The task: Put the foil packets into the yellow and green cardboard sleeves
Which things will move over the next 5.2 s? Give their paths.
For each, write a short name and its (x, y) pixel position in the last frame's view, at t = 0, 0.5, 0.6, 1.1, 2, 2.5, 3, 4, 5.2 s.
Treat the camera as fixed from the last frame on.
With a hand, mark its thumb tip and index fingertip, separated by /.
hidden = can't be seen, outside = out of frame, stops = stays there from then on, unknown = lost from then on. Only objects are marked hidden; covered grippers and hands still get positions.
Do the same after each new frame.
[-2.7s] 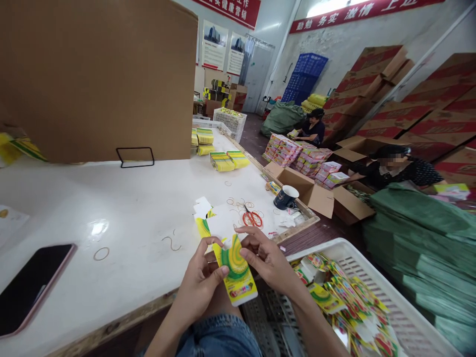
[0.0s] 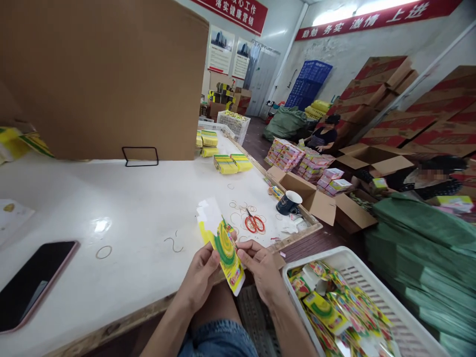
yellow and green cardboard sleeve: (227, 255) (228, 251) (228, 255) (241, 272) (243, 273) (251, 279) (271, 268) hidden hidden
yellow and green cardboard sleeve: hidden hidden hidden (216, 229) (216, 229) (216, 229) (216, 229) (225, 255) (241, 272)
left hand: (222, 249)/(231, 238) (224, 249)/(208, 231) (226, 251)/(209, 229) (241, 269)/(226, 234) (241, 268)/(236, 240) (249, 271)/(243, 245) (236, 260)/(236, 239) (221, 254)/(230, 241) (240, 266)/(228, 236)
right hand: (238, 250)/(237, 247) (235, 250)/(238, 248) (236, 251)/(240, 235) (246, 245)/(240, 241) (245, 259)/(243, 241) (256, 251)/(252, 248) (281, 246)/(277, 244) (235, 252)/(231, 245) (248, 244)/(241, 234)

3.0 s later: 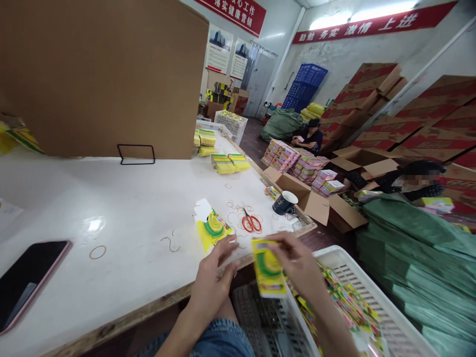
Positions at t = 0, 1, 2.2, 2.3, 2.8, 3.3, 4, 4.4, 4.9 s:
yellow and green cardboard sleeve: (213, 228) (224, 254) (239, 271) (239, 273) (235, 270) (237, 274) hidden hidden hidden
yellow and green cardboard sleeve: hidden hidden (212, 227) (212, 227) (212, 227) (212, 227) (226, 243) (226, 250) (226, 252)
left hand: (234, 259)/(234, 238) (220, 253)/(229, 240) (238, 265)/(227, 236) (237, 265)/(230, 238) (237, 264)/(232, 237) (237, 266)/(232, 240) (226, 258)/(227, 235) (216, 246)/(222, 229) (221, 246)/(213, 232)
right hand: (278, 245)/(274, 243) (233, 251)/(230, 244) (246, 243)/(239, 233) (249, 245)/(239, 241) (240, 254)/(239, 239) (240, 249)/(239, 245) (237, 236)/(237, 233) (235, 249)/(234, 244) (231, 252)/(233, 261)

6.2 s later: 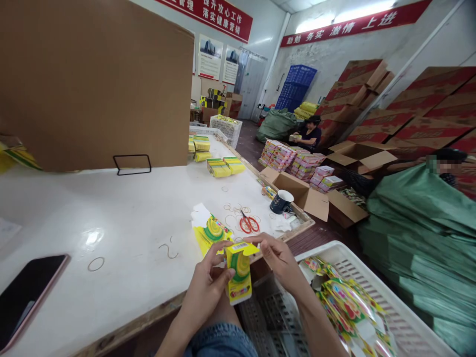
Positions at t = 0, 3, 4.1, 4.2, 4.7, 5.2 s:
yellow and green cardboard sleeve: (212, 232) (230, 239) (237, 275) (236, 277) (240, 280) (239, 281)
left hand: (237, 268)/(231, 240) (179, 274)/(186, 255) (230, 268)/(224, 241) (231, 272)/(229, 247) (238, 274)/(224, 239) (240, 275)/(231, 251)
right hand: (254, 245)/(244, 246) (245, 243)/(246, 239) (241, 261)/(240, 235) (242, 263)/(238, 241) (250, 252)/(243, 236) (243, 265)/(240, 252)

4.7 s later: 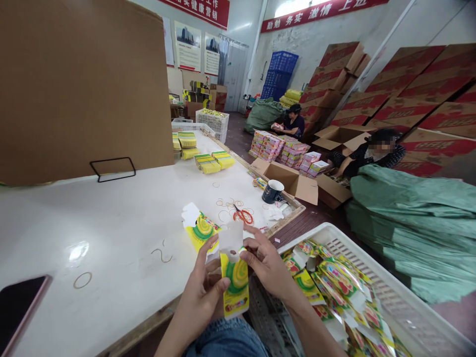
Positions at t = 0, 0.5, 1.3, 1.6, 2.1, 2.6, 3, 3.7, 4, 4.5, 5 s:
yellow and green cardboard sleeve: (202, 230) (202, 230) (202, 230) (202, 230) (202, 230) (202, 230) (202, 236) (217, 248) (215, 263) (230, 260) (225, 262)
left hand: (231, 273)/(216, 238) (234, 273)/(223, 249) (229, 271)/(219, 245) (235, 273)/(231, 246) (231, 269)/(230, 249) (224, 267)/(223, 252) (216, 258)/(212, 237) (207, 250)/(207, 235) (208, 268)/(217, 244) (231, 268)/(226, 245) (229, 261)/(224, 253)
right hand: (242, 248)/(234, 233) (237, 261)/(232, 249) (239, 254)/(233, 246) (244, 250)/(240, 248) (240, 255)/(240, 245) (236, 252)/(235, 251) (297, 237)/(296, 236) (232, 242)/(233, 237) (226, 254)/(228, 252) (229, 264)/(230, 256) (233, 262)/(233, 260)

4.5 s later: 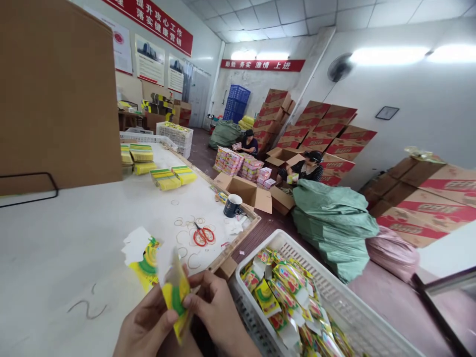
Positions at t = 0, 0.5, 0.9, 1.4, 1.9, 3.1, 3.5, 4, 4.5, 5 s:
yellow and green cardboard sleeve: (177, 297) (173, 301) (176, 307) (185, 327) (187, 312) (195, 327) hidden hidden hidden hidden
yellow and green cardboard sleeve: (147, 263) (147, 263) (147, 263) (147, 263) (147, 263) (147, 263) (163, 269) (169, 275) (149, 314) (156, 318)
left hand: (180, 307)/(178, 276) (179, 298)/(175, 288) (173, 303)/(163, 273) (181, 319)/(170, 273) (186, 310)/(185, 282) (190, 305)/(199, 290) (173, 294)/(169, 261) (148, 290)/(137, 265) (159, 295)/(167, 278) (162, 304)/(155, 274)
right hand: (179, 302)/(182, 289) (186, 296)/(186, 294) (190, 294)/(190, 264) (196, 290)/(193, 294) (193, 306)/(188, 279) (203, 286)/(201, 286) (224, 276)/(221, 270) (187, 267)/(187, 263) (169, 300)/(171, 299) (178, 291)/(179, 263)

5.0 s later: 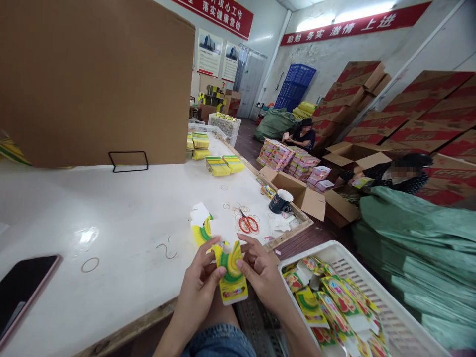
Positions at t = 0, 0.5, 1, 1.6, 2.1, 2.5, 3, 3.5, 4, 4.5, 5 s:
yellow and green cardboard sleeve: (231, 272) (236, 283) (241, 283) (240, 284) (242, 285) (253, 294) hidden hidden hidden hidden hidden
yellow and green cardboard sleeve: (202, 230) (202, 230) (202, 230) (202, 230) (202, 230) (202, 230) (216, 237) (226, 248) (227, 267) (229, 263) (243, 285)
left hand: (226, 264)/(219, 240) (235, 273)/(221, 235) (238, 273)/(234, 252) (238, 274)/(233, 250) (238, 275)/(231, 251) (250, 278)/(251, 268) (226, 262)/(227, 237) (216, 247)/(209, 228) (222, 262)/(229, 247) (228, 257)/(209, 236) (241, 280)/(230, 253)
right hand: (238, 260)/(237, 238) (248, 253)/(246, 243) (255, 259)/(241, 255) (240, 269)/(239, 250) (246, 260)/(243, 253) (256, 268)/(256, 270) (277, 252)/(275, 248) (242, 248)/(243, 243) (235, 259)/(231, 254) (237, 257)/(239, 258) (247, 261)/(242, 248)

